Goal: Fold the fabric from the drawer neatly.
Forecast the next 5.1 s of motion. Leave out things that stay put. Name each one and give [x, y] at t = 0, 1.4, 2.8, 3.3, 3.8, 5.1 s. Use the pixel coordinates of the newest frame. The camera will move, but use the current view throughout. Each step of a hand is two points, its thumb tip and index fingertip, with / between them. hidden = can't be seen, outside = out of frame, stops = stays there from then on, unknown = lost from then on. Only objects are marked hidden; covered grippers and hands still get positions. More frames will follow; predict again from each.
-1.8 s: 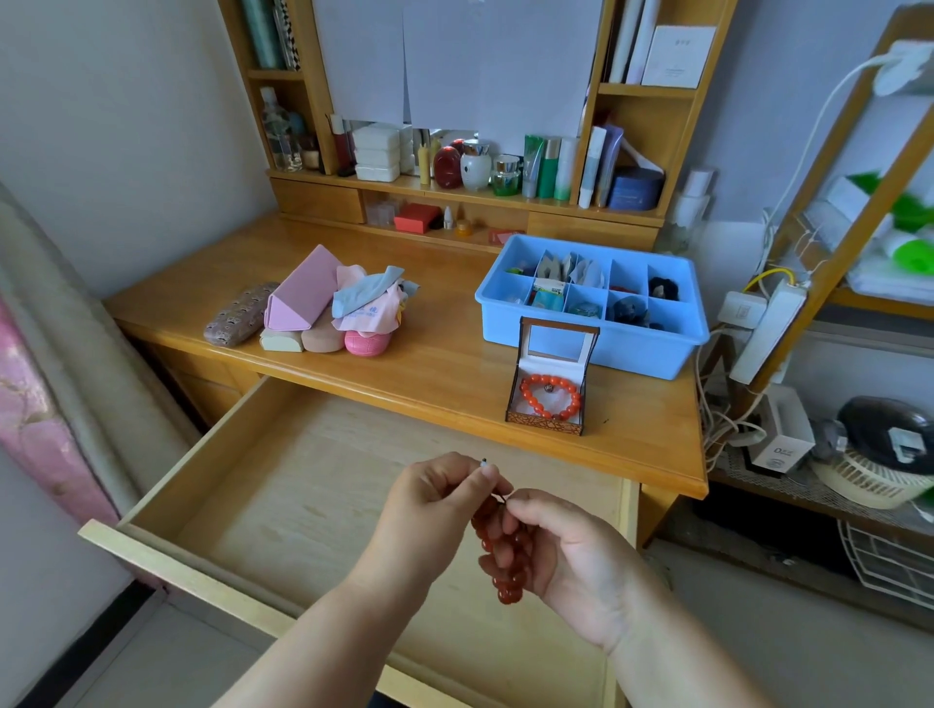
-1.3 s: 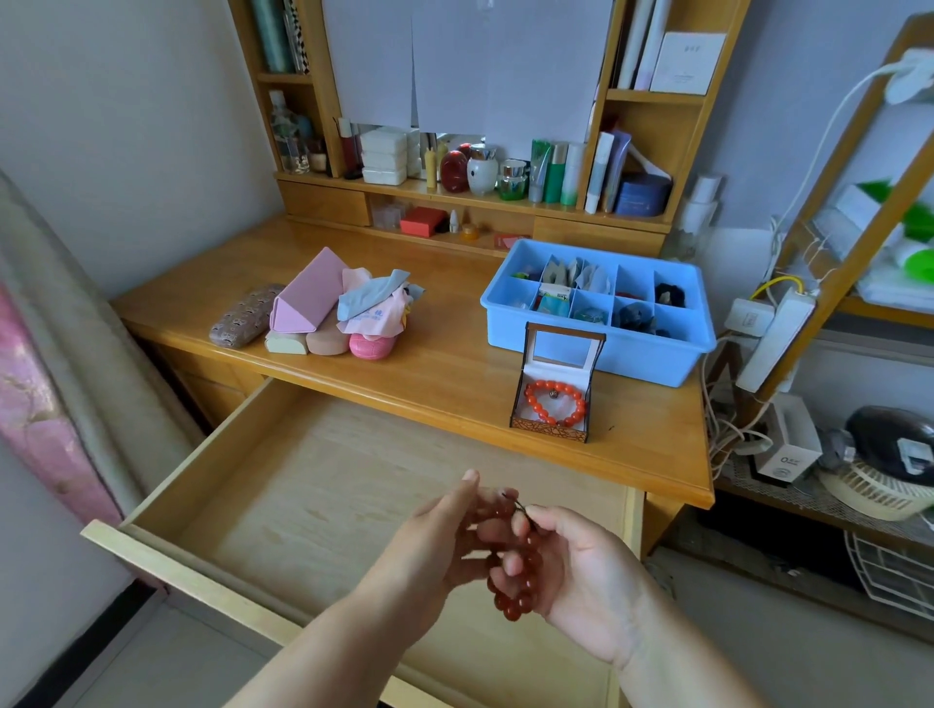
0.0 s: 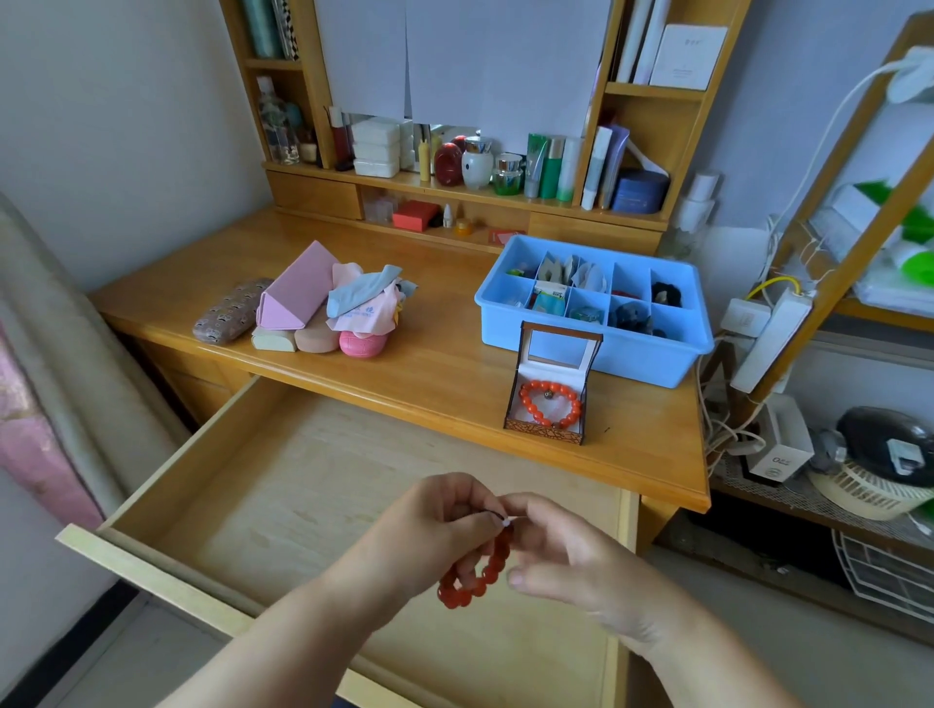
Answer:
dark red bead bracelet: [476, 563] [552, 394] [550, 390] [552, 397] [552, 397] hidden
brown jewelry box with window lid: [550, 390] [550, 390] [550, 390] [550, 390] [547, 402] [446, 340]
left hand: [489, 519]/[500, 524] [525, 406]/[534, 379] [538, 405]/[540, 407] [513, 381]/[511, 372] [549, 351]/[557, 340] [456, 370]/[446, 347]
right hand: [498, 573]/[477, 516] [583, 406]/[572, 387] [561, 414]/[554, 404] [571, 422]/[590, 389] [549, 441]/[606, 344] [463, 386]/[474, 336]

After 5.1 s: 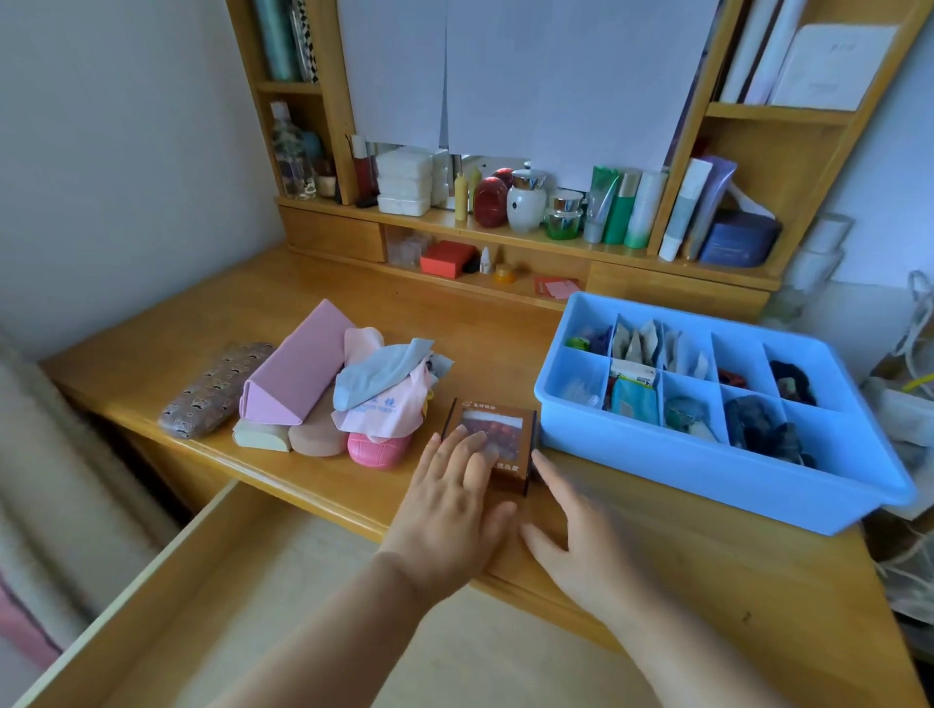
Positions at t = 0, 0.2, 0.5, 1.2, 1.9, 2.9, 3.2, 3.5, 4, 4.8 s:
brown jewelry box with window lid: [492, 442] [502, 412] stops
pale pink cloth: [391, 410] [391, 410] [391, 410] outside outside outside outside outside outside outside
yellow cloth: hidden hidden hidden [442, 617] outside [385, 684] [386, 676] stops
pink cloth: [362, 345] [362, 345] [362, 345] [428, 567] [340, 645] [304, 621] stops
gray-blue cloth: [379, 372] [379, 372] [379, 372] [502, 606] outside outside stops
light blue cloth: hidden hidden hidden [475, 542] [425, 689] hidden hidden hidden [369, 634] [369, 634]
left hand: [509, 499]/[492, 456] [519, 454]/[506, 417] [419, 402]/[398, 335] [479, 612]/[485, 583] [333, 661]/[360, 699] [498, 698]/outside outside [431, 693]/[454, 701] outside outside/[470, 671]
right hand: [517, 519]/[533, 443] [520, 516]/[529, 445] [527, 510]/[533, 453] [529, 627]/[524, 555] outside outside/[454, 677] outside outside outside outside

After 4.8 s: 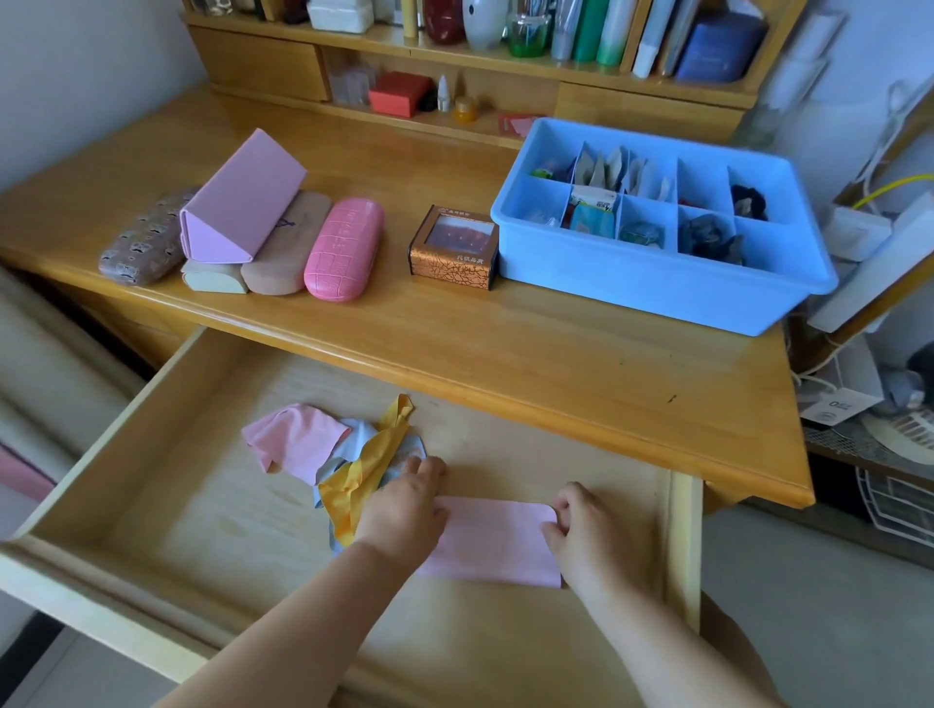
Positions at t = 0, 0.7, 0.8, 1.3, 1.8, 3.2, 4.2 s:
pale pink cloth: [493, 540] [506, 553] [514, 552] [543, 620] [508, 578] [502, 514] [512, 519]
left hand: [440, 499]/[441, 472] [437, 513]/[451, 521] [436, 520]/[446, 528] [528, 577]/[511, 562] [506, 509]/[487, 539] [475, 486]/[482, 473] [489, 512]/[508, 494]
right hand: [553, 516]/[554, 511] [572, 554]/[574, 561] [579, 550]/[595, 561] [557, 551]/[541, 550] [549, 510]/[545, 544] [531, 488]/[547, 493] [543, 524]/[537, 536]

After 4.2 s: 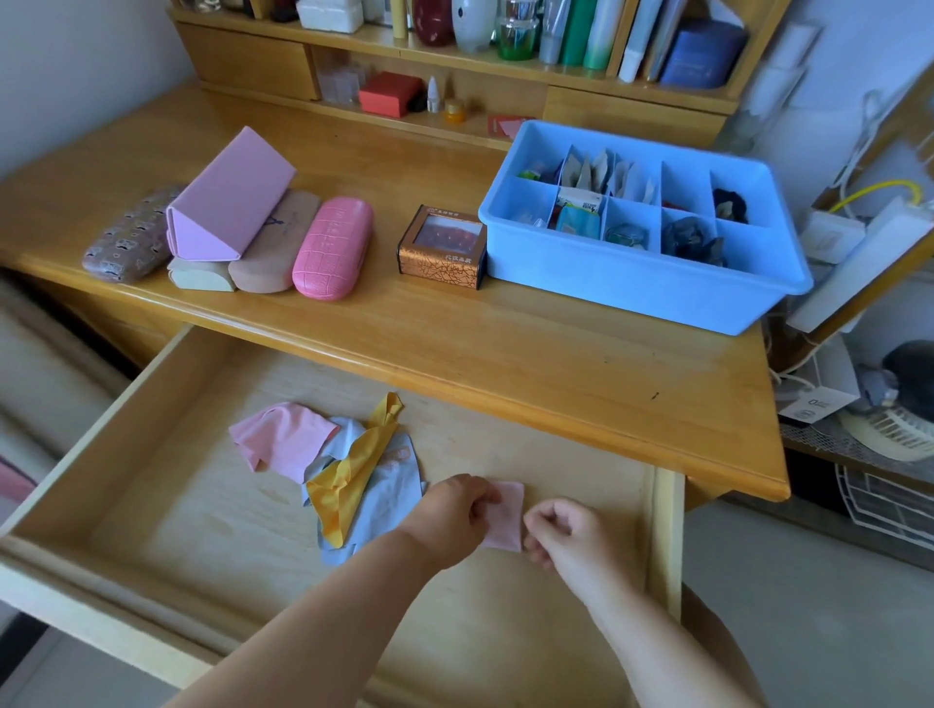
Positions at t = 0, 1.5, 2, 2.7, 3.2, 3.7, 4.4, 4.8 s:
pale pink cloth: [499, 515] [481, 524] stops
yellow cloth: [353, 472] [355, 474] [434, 539] [468, 485] [469, 547] [472, 535] [477, 533] [505, 546]
left hand: [477, 509]/[496, 491] [383, 424]/[387, 423] [392, 466]/[402, 475] [366, 466]/[367, 460] [396, 553]/[396, 565] [401, 503]/[405, 491] [410, 501]/[412, 498] [492, 516]/[494, 526]
right hand: [530, 520]/[524, 531] [499, 527]/[505, 541] [439, 501]/[439, 500] [547, 488]/[545, 492] [526, 574]/[542, 591] [527, 525]/[540, 518] [545, 539]/[552, 515] [510, 526]/[518, 503]

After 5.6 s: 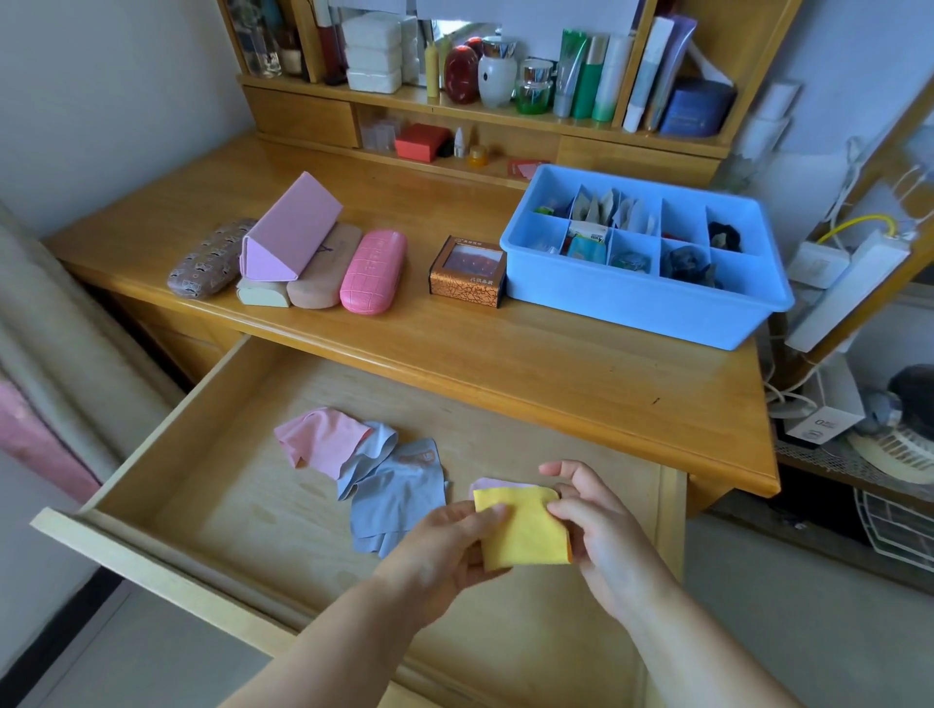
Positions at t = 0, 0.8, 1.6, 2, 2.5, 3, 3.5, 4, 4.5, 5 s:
yellow cloth: [521, 527] [512, 528] [518, 536] [511, 509] [506, 501] stops
pink cloth: [321, 439] [321, 439] [321, 439] [321, 439] [321, 439] [321, 439] [317, 430] [323, 425] [384, 441] [512, 517]
gray-blue cloth: [397, 496] [397, 496] [397, 496] [397, 496] [397, 496] [412, 486] [393, 505] stops
light blue cloth: [368, 454] [368, 454] [368, 454] [368, 454] [368, 454] [368, 454] [368, 454] [333, 467] [337, 478] [337, 478]
left hand: [506, 510]/[517, 509] [502, 549]/[497, 495] [513, 538]/[479, 487] [471, 503]/[494, 495] [469, 503]/[484, 488] [410, 517]/[420, 496] [348, 452]/[341, 436] [323, 440]/[314, 449] [380, 405]/[381, 410] [518, 478]/[524, 460]
right hand: [548, 509]/[533, 479] [549, 514]/[546, 532] [535, 511]/[518, 507] [535, 514]/[540, 492] [532, 503]/[541, 484] [504, 585]/[505, 588] [447, 537]/[441, 539] [412, 485]/[405, 488] [424, 427]/[413, 427] [540, 467]/[503, 490]

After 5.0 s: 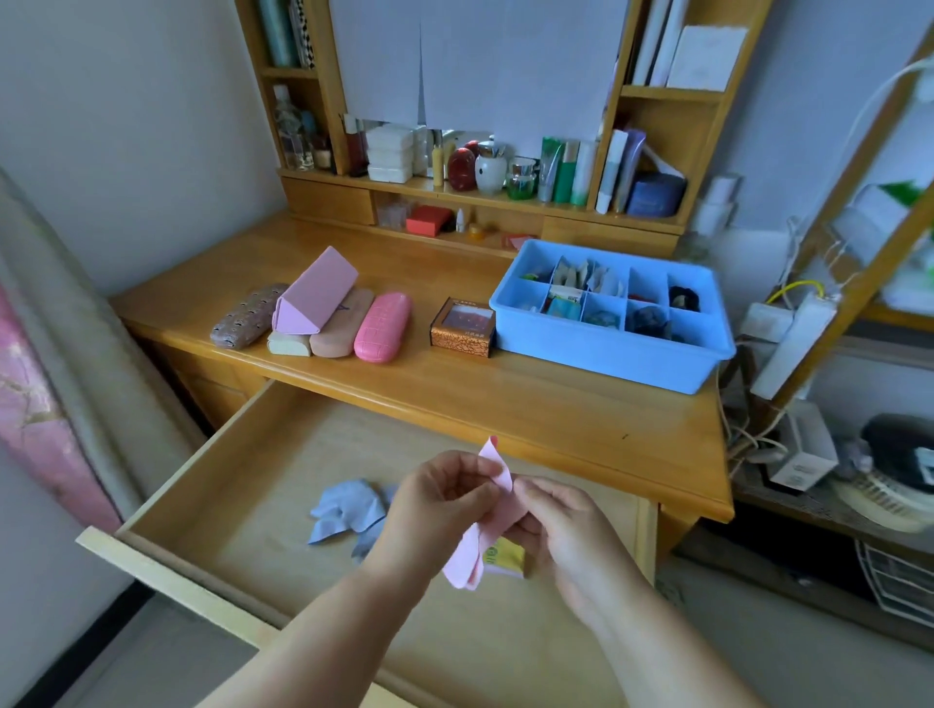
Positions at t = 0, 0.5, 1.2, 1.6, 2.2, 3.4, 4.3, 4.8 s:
pink cloth: [486, 515] [483, 520] [489, 522] [481, 581] [482, 579] [497, 547] [508, 556] [504, 561]
left hand: [495, 491]/[501, 476] [492, 494]/[498, 499] [438, 491]/[433, 501] [424, 606]/[422, 610] [430, 548]/[424, 556] [439, 527]/[447, 508] [483, 549]/[477, 485] [486, 549]/[475, 552]
right hand: [516, 485]/[483, 503] [494, 497]/[470, 515] [543, 507]/[541, 515] [530, 631]/[527, 635] [529, 568]/[527, 576] [552, 521]/[558, 536] [498, 512]/[508, 524] [511, 576]/[524, 568]

